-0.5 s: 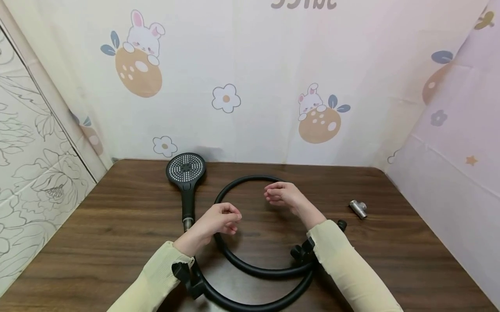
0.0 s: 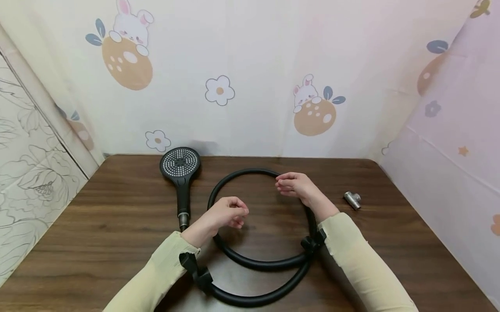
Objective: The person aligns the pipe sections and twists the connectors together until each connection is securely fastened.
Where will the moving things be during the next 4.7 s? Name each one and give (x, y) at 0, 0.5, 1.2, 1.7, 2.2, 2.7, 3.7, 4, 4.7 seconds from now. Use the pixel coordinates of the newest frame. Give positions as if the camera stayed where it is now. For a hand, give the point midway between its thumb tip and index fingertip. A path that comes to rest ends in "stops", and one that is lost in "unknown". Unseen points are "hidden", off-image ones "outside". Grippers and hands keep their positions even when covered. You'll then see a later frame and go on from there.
left hand: (255, 213) (266, 211) (286, 214) (300, 216) (320, 224) (329, 225) (339, 222) (340, 223) (343, 227)
right hand: (286, 181) (299, 179) (320, 182) (335, 185) (351, 187) (362, 189) (363, 196) stops

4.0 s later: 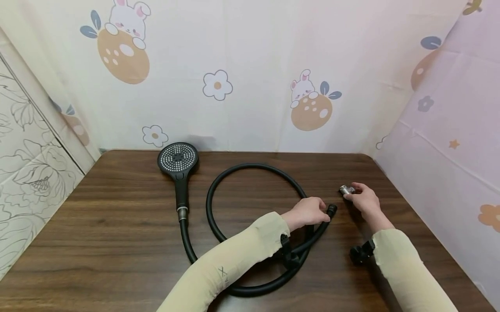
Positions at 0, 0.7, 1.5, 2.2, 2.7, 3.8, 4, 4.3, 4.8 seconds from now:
left hand: (337, 215) (340, 219) (342, 217) (344, 211) (346, 204) (348, 200) stops
right hand: (359, 190) (357, 191) (357, 192) (356, 182) stops

